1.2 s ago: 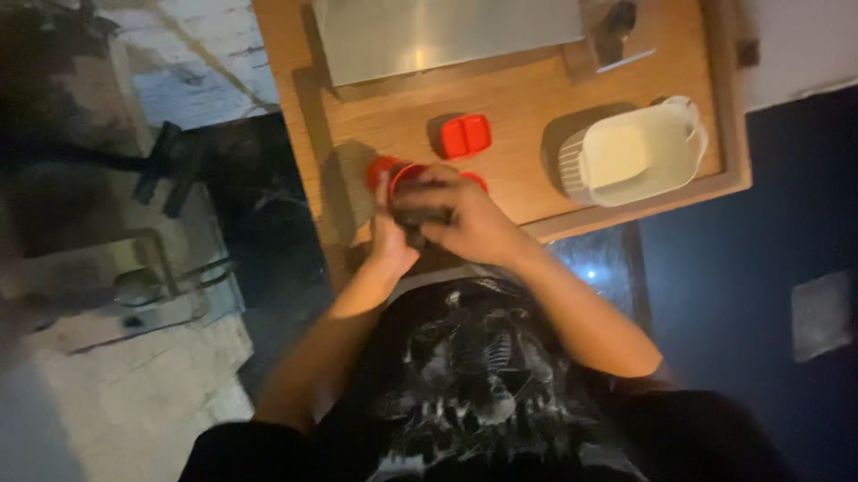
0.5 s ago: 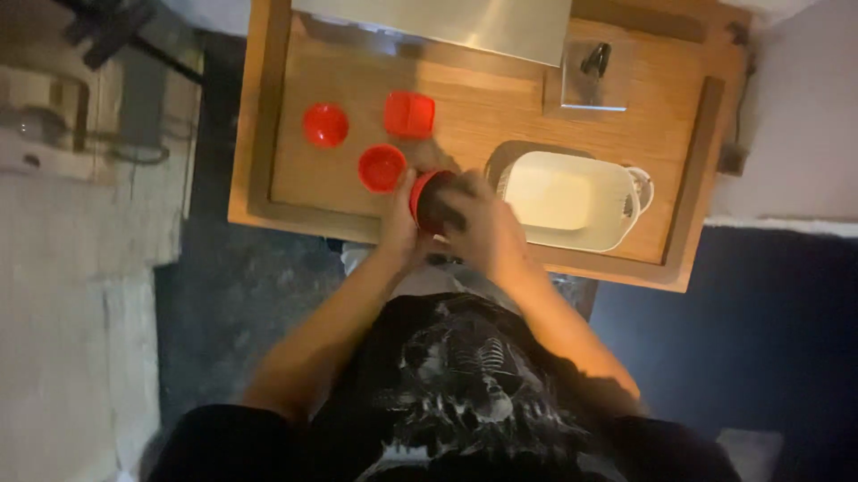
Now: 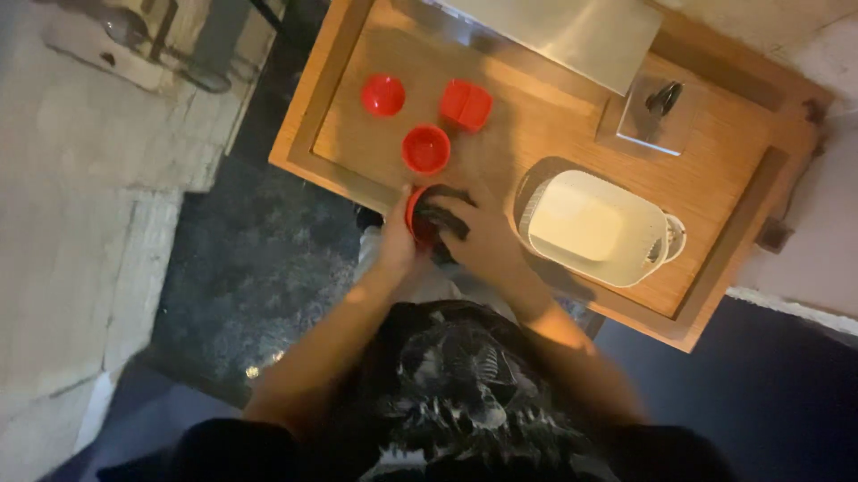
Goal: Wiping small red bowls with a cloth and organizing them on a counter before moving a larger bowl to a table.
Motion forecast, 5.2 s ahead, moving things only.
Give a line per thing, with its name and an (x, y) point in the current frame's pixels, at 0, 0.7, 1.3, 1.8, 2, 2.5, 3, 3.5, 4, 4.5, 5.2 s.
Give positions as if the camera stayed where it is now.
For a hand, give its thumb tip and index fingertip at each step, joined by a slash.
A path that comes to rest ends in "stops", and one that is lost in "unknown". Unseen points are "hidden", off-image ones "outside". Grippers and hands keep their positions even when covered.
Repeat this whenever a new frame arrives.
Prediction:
small round red bowl: (429, 216) (398, 164) (385, 142) (370, 116) (375, 120) (362, 129) (325, 81) (344, 112) (318, 63) (354, 129) (424, 152)
dark cloth: (444, 214) (387, 159) (358, 138) (394, 152) (394, 149) (364, 134) (349, 118) (342, 108) (342, 130) (395, 147) (430, 190)
left hand: (403, 187)/(437, 186) (374, 129)/(409, 128) (366, 98)/(394, 114) (349, 67)/(389, 85) (360, 66)/(397, 90) (358, 96)/(396, 102) (289, 29)/(349, 47) (313, 90)/(370, 85) (287, 4)/(335, 20) (346, 104)/(374, 104) (413, 173)/(446, 123)
right hand: (442, 235)/(429, 201) (377, 179)/(367, 144) (356, 155)/(353, 118) (398, 145)/(425, 127) (393, 140)/(433, 127) (362, 136)/(384, 108) (347, 126)/(358, 92) (345, 119)/(352, 72) (334, 153)/(332, 104) (398, 153)/(409, 119) (441, 184)/(452, 171)

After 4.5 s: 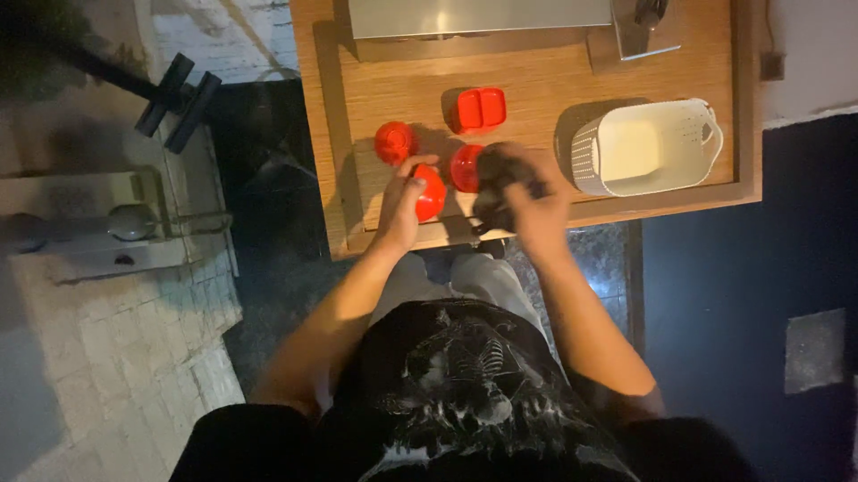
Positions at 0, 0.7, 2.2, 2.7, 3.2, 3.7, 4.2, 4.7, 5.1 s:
small round red bowl: (426, 193) (481, 174) hidden (485, 166) (485, 166) (485, 166) (485, 166) (485, 166) hidden
small round red bowl: (395, 142) (395, 142) (476, 183) (534, 192) (557, 202) (558, 206) (555, 216) (507, 184) (475, 169)
dark cloth: (501, 189) (513, 204) (509, 178) (586, 199) (601, 221) (624, 168) (616, 195) (554, 188) (534, 176)
left hand: (423, 176)/(434, 162) (482, 197)/(497, 140) (460, 148)/(495, 148) (528, 165)/(555, 165) (556, 187)/(570, 176) (547, 189)/(568, 167) (565, 203)/(571, 175) (563, 185)/(514, 159) (513, 186)/(497, 141)
right hand: (506, 192)/(503, 158) (523, 192)/(524, 176) (511, 196)/(501, 158) (608, 210)/(595, 181) (625, 221)/(600, 207) (643, 163)/(632, 138) (632, 211)/(627, 183) (565, 173)/(547, 171) (535, 168)/(537, 143)

